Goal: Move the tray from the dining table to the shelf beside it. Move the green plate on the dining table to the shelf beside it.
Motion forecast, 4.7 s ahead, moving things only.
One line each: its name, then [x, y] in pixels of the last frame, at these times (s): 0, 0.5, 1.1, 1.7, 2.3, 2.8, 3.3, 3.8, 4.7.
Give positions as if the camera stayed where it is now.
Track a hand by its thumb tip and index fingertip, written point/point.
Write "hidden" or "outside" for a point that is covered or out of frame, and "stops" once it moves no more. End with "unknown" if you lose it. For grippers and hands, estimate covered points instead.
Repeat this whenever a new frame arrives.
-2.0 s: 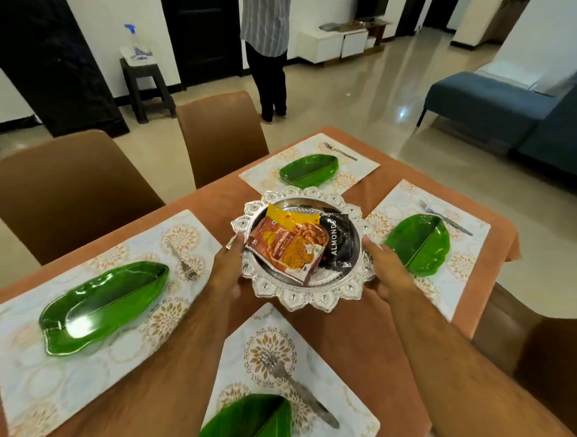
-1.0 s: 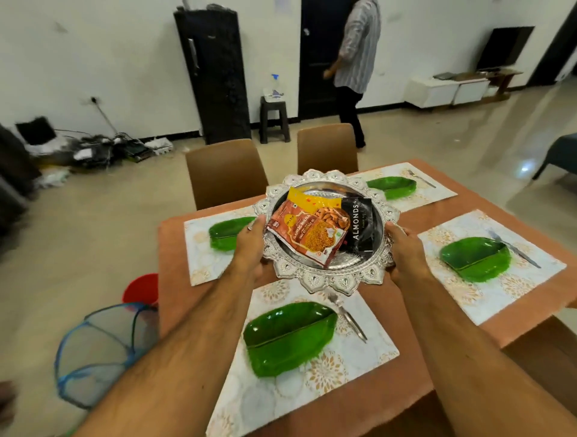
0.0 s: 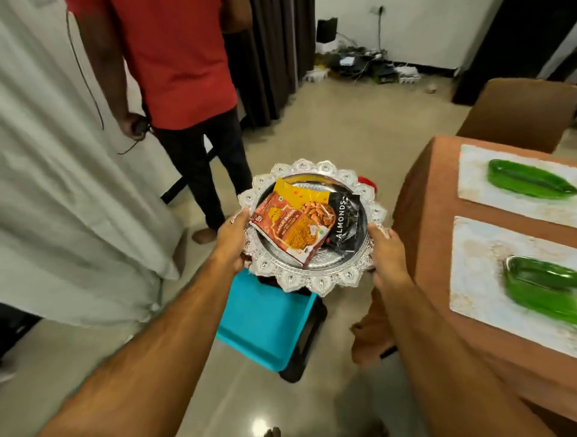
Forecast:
ornate silver tray with snack packets: [310, 226] [250, 291] [254, 303] [252, 305] [252, 295] [252, 295] [252, 295] hidden hidden
left hand: [250, 211]/[260, 212] [198, 278]/[207, 281] [207, 290]/[214, 292] [209, 293]/[213, 296] [247, 269]/[248, 267] [425, 281]/[427, 279] [573, 286]/[575, 283] outside [549, 258]/[544, 255]
right hand: [367, 224]/[367, 227] [292, 300]/[292, 298] [287, 312]/[286, 310] [285, 313]/[286, 310] [308, 282]/[317, 280] [496, 293]/[502, 302] outside outside outside

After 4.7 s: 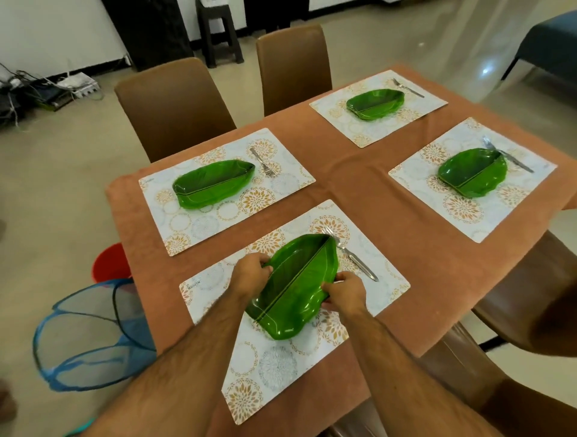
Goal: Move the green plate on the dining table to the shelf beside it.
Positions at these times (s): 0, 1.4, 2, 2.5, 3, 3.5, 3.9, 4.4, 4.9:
green leaf-shaped plate: [293, 285] [218, 187] [218, 190] [224, 197] [282, 236] [403, 340] outside outside outside
left hand: [270, 267]/[267, 260] [199, 165]/[200, 158] [200, 170]/[203, 163] [204, 180]/[208, 180] [259, 217]/[265, 223] [377, 330]/[388, 339] outside outside outside
right hand: [325, 285]/[329, 281] [234, 191]/[238, 192] [233, 190]/[239, 191] [243, 183]/[242, 186] [311, 226]/[310, 215] [461, 356]/[460, 348] outside outside outside

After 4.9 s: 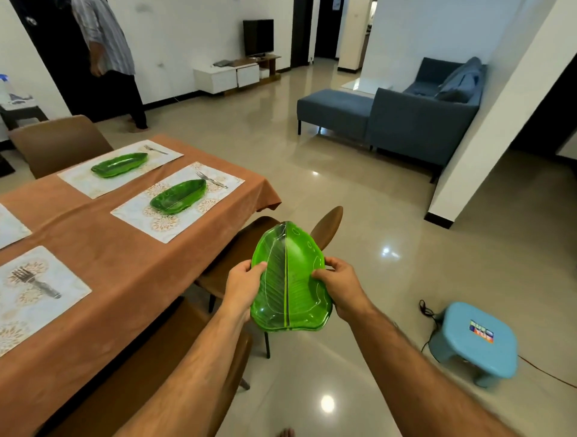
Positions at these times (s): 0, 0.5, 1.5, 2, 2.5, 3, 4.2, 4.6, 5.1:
green leaf-shaped plate: [289, 278] [308, 211] [298, 153] [281, 139] [240, 138] [210, 144] [182, 191] stops
left hand: [266, 262]/[270, 271] [290, 199]/[293, 205] [284, 152]/[288, 152] [270, 138]/[271, 140] [233, 139]/[233, 141] [195, 141]/[184, 150] [190, 194]/[193, 199] [194, 198]/[199, 196] [188, 199]/[191, 201]
right hand: [313, 276]/[311, 263] [324, 209]/[320, 203] [304, 148]/[302, 144] [283, 131]/[281, 130] [237, 132]/[235, 131] [195, 137]/[186, 142] [174, 187]/[174, 188] [173, 190]/[169, 191] [172, 190]/[170, 192]

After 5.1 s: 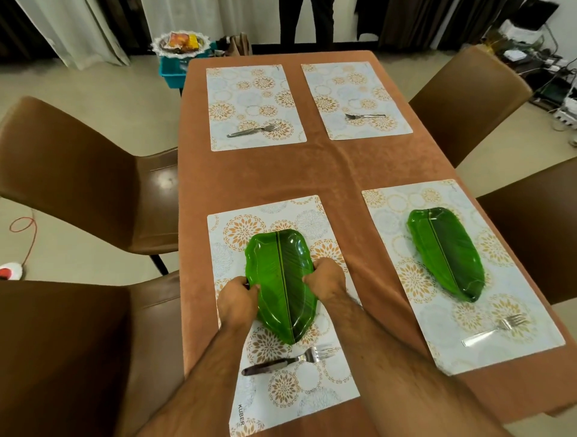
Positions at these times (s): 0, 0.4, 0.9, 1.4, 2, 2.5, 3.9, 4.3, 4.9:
green leaf-shaped plate: [281, 284] [322, 270] [437, 256] [447, 252] [448, 253] [424, 248] outside outside outside
left hand: [258, 283]/[256, 288] [300, 269]/[295, 270] [418, 251]/[410, 250] [428, 248]/[422, 252] [432, 245]/[425, 252] [406, 251]/[400, 254] outside outside outside
right hand: [305, 277]/[310, 275] [347, 265]/[349, 262] [458, 252]/[465, 251] [469, 246]/[468, 243] [468, 248]/[467, 247] [442, 239]/[444, 236] outside outside outside

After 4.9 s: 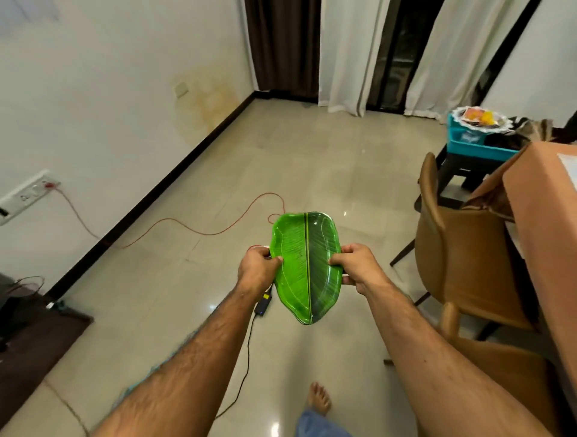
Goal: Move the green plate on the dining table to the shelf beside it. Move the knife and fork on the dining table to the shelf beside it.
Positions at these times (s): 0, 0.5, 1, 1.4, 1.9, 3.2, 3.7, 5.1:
green leaf-shaped plate: [307, 266] [343, 180] [382, 124] [422, 98] [455, 81] [481, 102] [482, 106] [493, 61]
left hand: [281, 258]/[282, 258] [325, 172]/[326, 170] [368, 118]/[369, 116] [409, 95]/[411, 92] [445, 85]/[445, 86] [467, 108]/[464, 108] [470, 112]/[465, 111] [535, 83]/[537, 86]
right hand: [329, 261]/[331, 254] [361, 177]/[365, 173] [397, 127]/[402, 123] [436, 102]/[441, 99] [466, 94]/[473, 92] [488, 114]/[489, 114] [490, 120]/[489, 121] [539, 87]/[540, 89]

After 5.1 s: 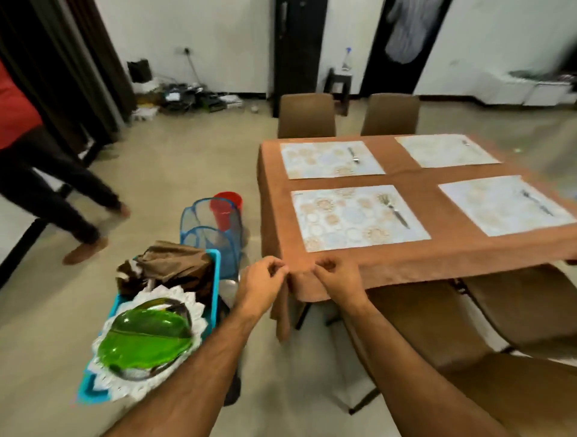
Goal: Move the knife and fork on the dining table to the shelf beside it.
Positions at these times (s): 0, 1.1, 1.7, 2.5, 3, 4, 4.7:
steel fork: hidden [403, 192] [402, 205] [397, 203] [394, 187] [387, 177] [377, 168]
left hand: [286, 269]/[284, 267] [387, 192]/[385, 193] [392, 205]/[393, 205] [393, 204]/[396, 206] [392, 187]/[394, 188] [387, 174]/[390, 177] [358, 151]/[365, 149]
right hand: [311, 266]/[313, 266] [408, 202]/[408, 203] [409, 205]/[406, 206] [395, 205]/[396, 203] [394, 189]/[395, 187] [386, 176]/[387, 177] [375, 170]/[375, 171]

